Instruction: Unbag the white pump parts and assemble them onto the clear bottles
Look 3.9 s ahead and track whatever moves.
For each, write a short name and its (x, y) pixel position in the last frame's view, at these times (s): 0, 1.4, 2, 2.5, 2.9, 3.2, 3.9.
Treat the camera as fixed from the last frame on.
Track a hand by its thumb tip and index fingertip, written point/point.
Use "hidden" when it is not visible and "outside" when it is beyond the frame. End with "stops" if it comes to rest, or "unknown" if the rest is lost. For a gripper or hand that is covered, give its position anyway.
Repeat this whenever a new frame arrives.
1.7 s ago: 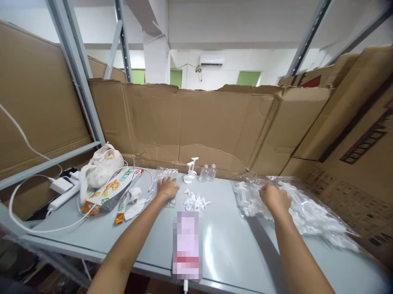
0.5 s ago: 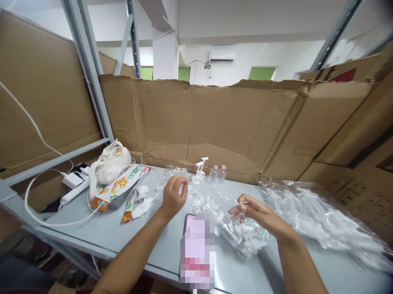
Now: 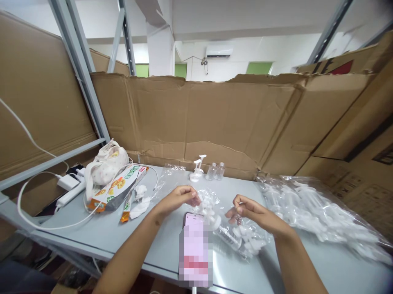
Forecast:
clear plastic bag: (230, 225) (217, 186) (229, 182) (234, 176) (240, 173) (236, 171) (190, 239)
clear graduated bottle: (228, 234) (206, 189) (171, 192) stops
white pump plunger with cap: (210, 216) (188, 190) (159, 195) (158, 199) stops
bunch of small white nozzles: (250, 240) (234, 188) (227, 192) (208, 198) (205, 203) (205, 203) hidden
left hand: (197, 192)/(197, 199) (187, 192)/(189, 186) (161, 200)/(163, 194) (191, 208)/(192, 192) (194, 206)/(196, 192) (200, 185)/(195, 173) (197, 188)/(195, 191)
right hand: (236, 207)/(238, 210) (247, 189)/(242, 182) (257, 185)/(255, 180) (260, 179)/(259, 176) (275, 174)/(270, 167) (274, 175)/(269, 168) (215, 194)/(214, 198)

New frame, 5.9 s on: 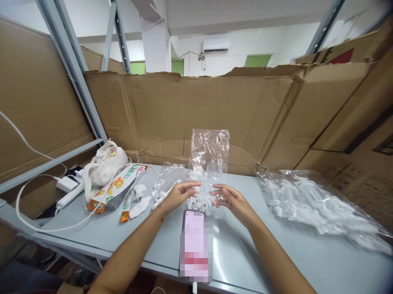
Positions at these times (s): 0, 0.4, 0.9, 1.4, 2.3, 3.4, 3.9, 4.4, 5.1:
clear plastic bag: (209, 163) (204, 167) (203, 158) (164, 161) (171, 184) (167, 183) stops
clear graduated bottle: hidden hidden hidden hidden (219, 179) (206, 209) (212, 208) (222, 195) (228, 188)
white pump plunger with cap: (159, 198) (159, 198) (159, 198) (159, 198) (239, 169) (201, 187) (199, 181) (191, 167) (190, 174)
white nozzle tip: hidden hidden hidden hidden (208, 187) hidden (222, 222) (217, 209) (213, 194)
left hand: (198, 191)/(202, 185) (195, 186)/(195, 174) (184, 177)/(176, 160) (152, 174)/(145, 158) (156, 186)/(161, 173) (207, 188)/(211, 184) (192, 164)/(195, 167) (191, 165)/(192, 163) (219, 202)/(210, 193)
right hand: (224, 189)/(214, 186) (214, 190)/(210, 186) (213, 184)/(204, 180) (168, 197)/(159, 190) (226, 178)/(226, 172) (206, 194)/(200, 202) (208, 195)/(204, 198) (219, 184)/(218, 190) (233, 180)/(228, 180)

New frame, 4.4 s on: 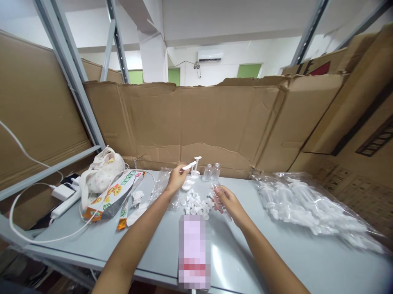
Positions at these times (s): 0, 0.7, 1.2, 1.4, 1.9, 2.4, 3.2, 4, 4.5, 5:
clear graduated bottle: (218, 198) (224, 193) (233, 198) hidden (237, 225) (240, 196) (206, 179) (203, 175) stops
white nozzle tip: (214, 213) (209, 198) (213, 200) (213, 200) (214, 215) (214, 214) (193, 198) hidden hidden hidden
left hand: (188, 170)/(190, 168) (216, 206)/(207, 197) (211, 194)/(207, 212) (215, 198)/(205, 207) (219, 224)/(206, 219) (213, 209)/(206, 235) (192, 203)/(196, 196) (194, 200)/(195, 199) (192, 200)/(193, 201) (180, 182)/(192, 183)
right hand: (215, 188)/(215, 194) (229, 184)/(224, 184) (236, 188)/(224, 184) (250, 199)/(232, 179) (226, 221)/(222, 226) (226, 199)/(231, 205) (208, 180)/(211, 174) (269, 184)/(280, 185) unknown

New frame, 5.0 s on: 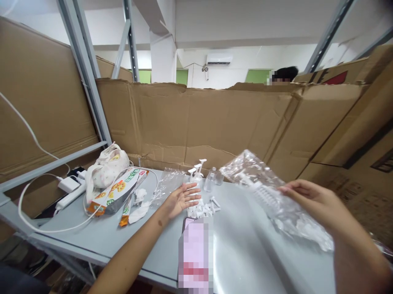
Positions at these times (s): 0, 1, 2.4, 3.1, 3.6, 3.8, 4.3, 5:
clear plastic bag: (273, 198) (213, 191) (218, 195) (213, 195) (221, 196) (220, 201) stops
clear bottle with white pump: (265, 194) (215, 196) (234, 198) (229, 202) (229, 200) (227, 205) (224, 206) (214, 206)
bunch of small white nozzles: (301, 226) (234, 198) (249, 199) (246, 202) (246, 201) (246, 202) (240, 203) (239, 203)
left hand: (185, 183)/(197, 185) (185, 182)/(190, 177) (186, 186)/(182, 188) (182, 183)/(181, 187) (189, 190)/(189, 184) (190, 188)/(190, 188) (200, 211)/(203, 198) (201, 210)/(203, 199)
right hand: (280, 189)/(283, 192) (232, 197)/(225, 185) (245, 195)/(239, 188) (241, 199)/(235, 190) (243, 197)/(236, 188) (241, 200)/(233, 190) (239, 203)/(229, 193) (241, 202)/(233, 193)

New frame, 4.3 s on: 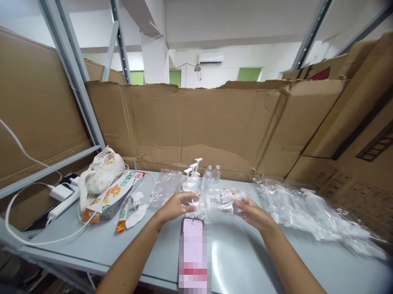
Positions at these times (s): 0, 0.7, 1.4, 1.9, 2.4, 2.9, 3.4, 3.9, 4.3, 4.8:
clear plastic bag: (218, 202) (215, 201) (213, 193) (228, 183) (228, 187) (227, 197) (226, 183) (224, 182) (222, 179) (229, 176)
clear bottle with white pump: (218, 204) (209, 205) (182, 194) (162, 196) (159, 199) stops
bunch of small white nozzles: (236, 200) (236, 200) (237, 201) (242, 195) (239, 198) (235, 203) (235, 190) (212, 200) (207, 204) (204, 208)
left hand: (197, 210)/(200, 198) (198, 210)/(200, 199) (164, 195)/(164, 189) (159, 207)/(163, 201) (183, 208)/(188, 198) (191, 187)/(196, 186) (187, 186)/(192, 191) (188, 188)/(198, 189) (188, 188)/(198, 194) (184, 186)/(196, 193)
right hand: (235, 200)/(225, 190) (237, 199)/(229, 190) (249, 192)/(239, 184) (250, 188)/(243, 182) (248, 189)/(240, 183) (243, 195)/(232, 188) (259, 196)/(237, 180) (233, 189)/(229, 176) (232, 185)/(227, 174) (238, 183)/(234, 174)

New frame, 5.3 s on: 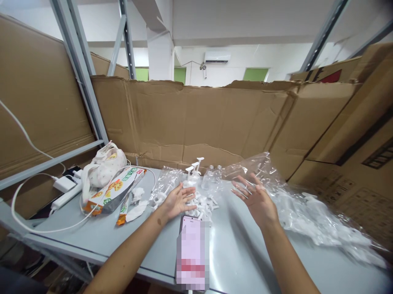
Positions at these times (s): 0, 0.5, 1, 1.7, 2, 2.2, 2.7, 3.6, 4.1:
clear plastic bag: (244, 173) (222, 192) (202, 233) (215, 240) (214, 223) (203, 223) (203, 194) (212, 178) (203, 178)
left hand: (183, 183)/(195, 188) (182, 182)/(193, 186) (196, 194)/(193, 199) (193, 192)/(191, 193) (199, 204)/(196, 205) (196, 196)/(193, 198) (197, 196)/(193, 200) (201, 211)/(187, 176) (199, 198)/(190, 182)
right hand: (257, 183)/(252, 173) (232, 193)/(227, 182) (218, 194)/(216, 200) (218, 195)/(220, 201) (232, 188)/(222, 186) (220, 196)/(220, 201) (219, 199)/(216, 198) (220, 199)/(214, 197) (209, 202)/(207, 196)

